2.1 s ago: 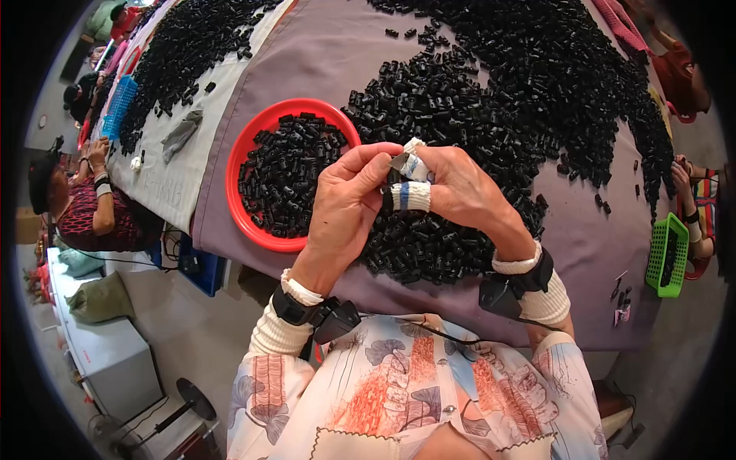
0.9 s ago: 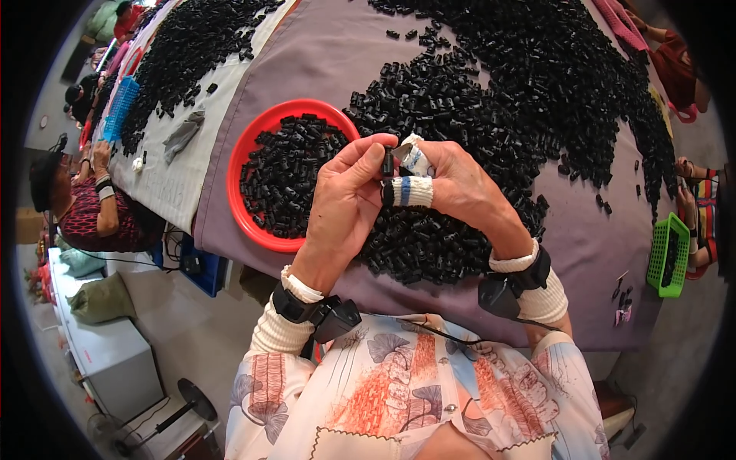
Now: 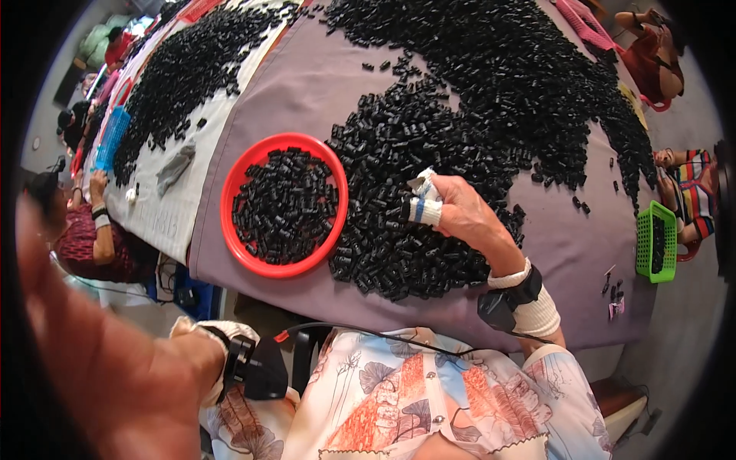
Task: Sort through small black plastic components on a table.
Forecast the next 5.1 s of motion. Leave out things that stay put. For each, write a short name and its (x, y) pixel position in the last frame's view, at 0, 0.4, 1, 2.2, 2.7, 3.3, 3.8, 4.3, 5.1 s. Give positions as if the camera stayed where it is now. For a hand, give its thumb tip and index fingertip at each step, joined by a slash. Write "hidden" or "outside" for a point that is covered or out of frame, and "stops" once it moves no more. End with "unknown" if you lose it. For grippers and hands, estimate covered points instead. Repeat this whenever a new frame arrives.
small metal trimming blade: (415, 184) (432, 199) (428, 206) (409, 224) (413, 223) (467, 185) (465, 182) (462, 182) (431, 169)
left hand: outside/(89, 331) (534, 312)/(516, 272) (473, 456)/(488, 381) unknown
right hand: (412, 207)/(423, 212) (425, 221)/(435, 220) (423, 231)/(430, 226) (407, 247)/(409, 229) (410, 246)/(410, 232) (462, 202)/(458, 204) (466, 192)/(465, 199) (459, 198)/(452, 195) (409, 201)/(411, 182)

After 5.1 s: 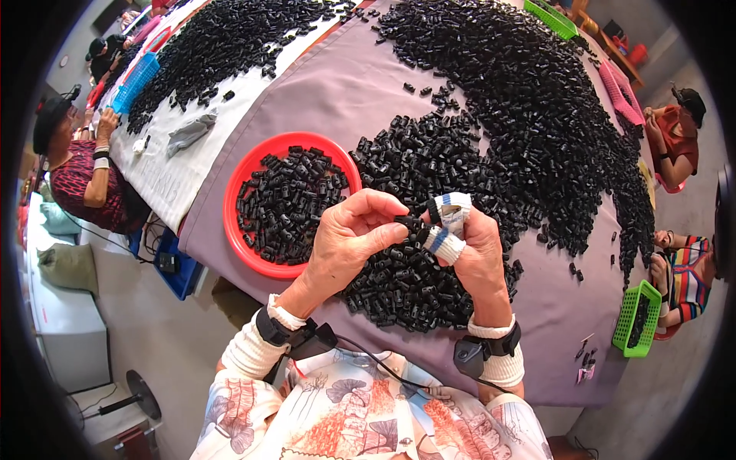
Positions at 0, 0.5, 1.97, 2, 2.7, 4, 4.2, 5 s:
small metal trimming blade: (450, 210) (454, 214) (445, 220) (445, 220) (430, 206) (417, 213) stops
left hand: (400, 229)/(401, 206) (407, 239)/(413, 220) (408, 216)/(423, 212) (407, 217)/(422, 211) (397, 201)/(414, 193) (399, 204)/(412, 200) (395, 201)/(409, 196) (395, 209)/(407, 200)
right hand: (421, 237)/(426, 218) (429, 237)/(430, 217) (418, 242)/(426, 207) (418, 243)/(425, 208) (414, 241)/(431, 220) (403, 243)/(417, 228) stops

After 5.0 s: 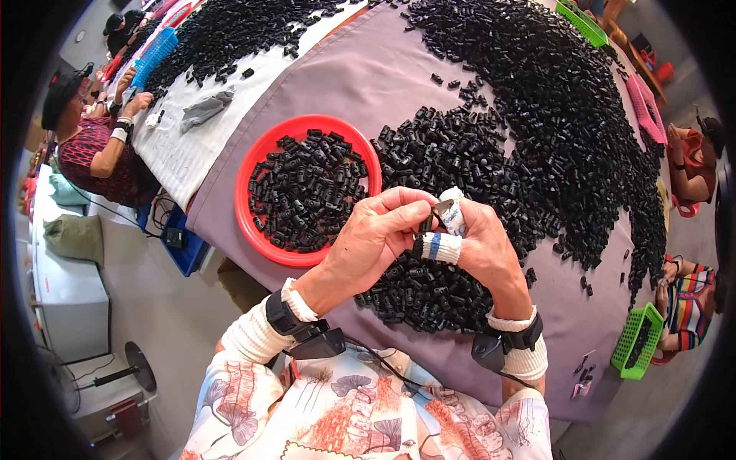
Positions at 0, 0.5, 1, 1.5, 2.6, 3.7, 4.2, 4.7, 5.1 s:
small metal trimming blade: (442, 208) (434, 212) (443, 220) (467, 193) (462, 213) (448, 211) (459, 211) (462, 208) (453, 212)
small black plastic component: hidden hidden hidden hidden (419, 213) (423, 219) (434, 215) stops
left hand: (418, 207)/(431, 199) (411, 205)/(426, 200) (423, 212)/(436, 208) (299, 166)/(301, 157) (411, 206)/(424, 197) (408, 202)/(423, 194) (420, 204)/(433, 195) (419, 205)/(434, 194) (423, 204)/(439, 195)
right hand: (421, 244)/(437, 229) (416, 246)/(435, 229) (419, 252)/(429, 231) (457, 218)/(457, 206) (446, 239)/(450, 223) (423, 238)/(439, 217) (430, 235)/(442, 216) (435, 233)/(442, 221) (427, 245)/(442, 229)

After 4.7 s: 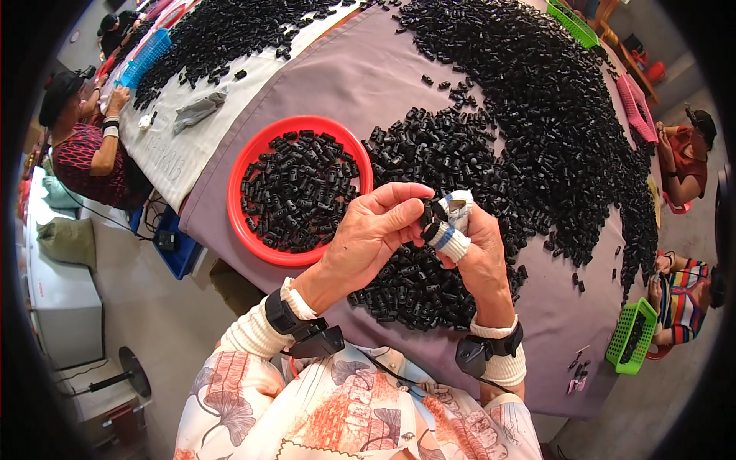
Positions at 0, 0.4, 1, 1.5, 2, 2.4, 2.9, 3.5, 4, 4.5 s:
small metal trimming blade: (453, 206) (444, 209) (439, 208) (438, 212) (437, 215) (441, 209) (435, 214) (433, 218) (436, 202) (435, 207)
right hand: (427, 230)/(433, 218) (418, 242)/(434, 226) (419, 246)/(435, 230) (419, 247)/(434, 233) (418, 247)/(434, 234) (417, 245)/(434, 233) (416, 249)/(434, 232) (414, 247)/(429, 234) (414, 239)/(432, 227) (414, 241)/(431, 228)

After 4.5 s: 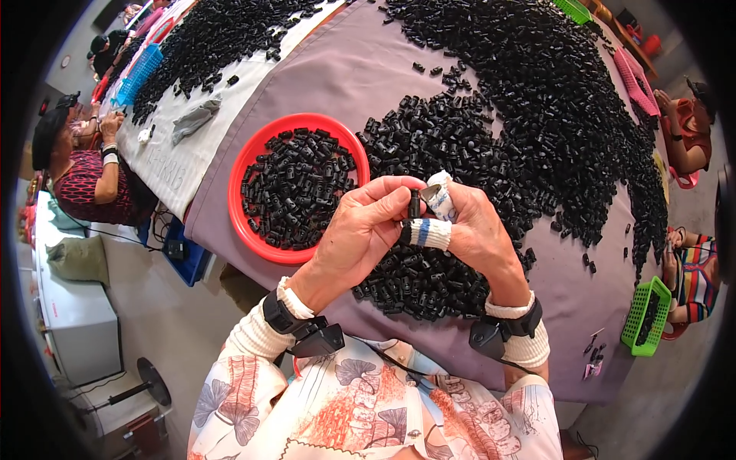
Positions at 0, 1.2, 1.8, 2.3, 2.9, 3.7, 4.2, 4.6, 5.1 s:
small metal trimming blade: (429, 193) (429, 193) (407, 204) (385, 207) (386, 217) (484, 184) (497, 195) (488, 195) (471, 193)
small black plastic component: (414, 204) (408, 205) (397, 218) (364, 221) (371, 232) hidden hidden hidden hidden
left hand: (399, 186)/(418, 184) (393, 189)/(411, 183) (378, 211)/(390, 198) (347, 202)/(371, 197) (359, 209)/(378, 206) (306, 179)/(302, 162) (423, 210)/(430, 199) (425, 212)/(428, 211) (407, 175)/(425, 165)
right hand: (410, 230)/(427, 215) (405, 234)/(424, 217) (383, 243)/(400, 226) (367, 247)/(385, 225) (369, 253)/(386, 229) (461, 201)/(467, 207) (477, 212)/(482, 215) (472, 214)/(473, 217) (448, 220)/(460, 213)

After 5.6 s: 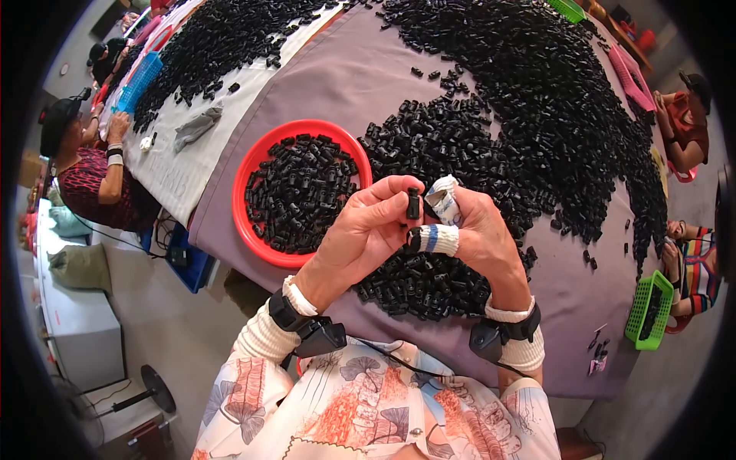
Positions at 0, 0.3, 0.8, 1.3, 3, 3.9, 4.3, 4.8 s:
small metal trimming blade: (434, 199) (430, 199) (427, 191) (426, 190) (440, 197) (452, 193) (434, 188) (417, 190)
right hand: (414, 236)/(430, 216) (410, 236)/(429, 218) (407, 231)/(426, 213) (410, 226)/(425, 209) (412, 231)/(426, 213) (425, 218)/(425, 212) (410, 219)/(421, 207) (404, 229)/(419, 208)

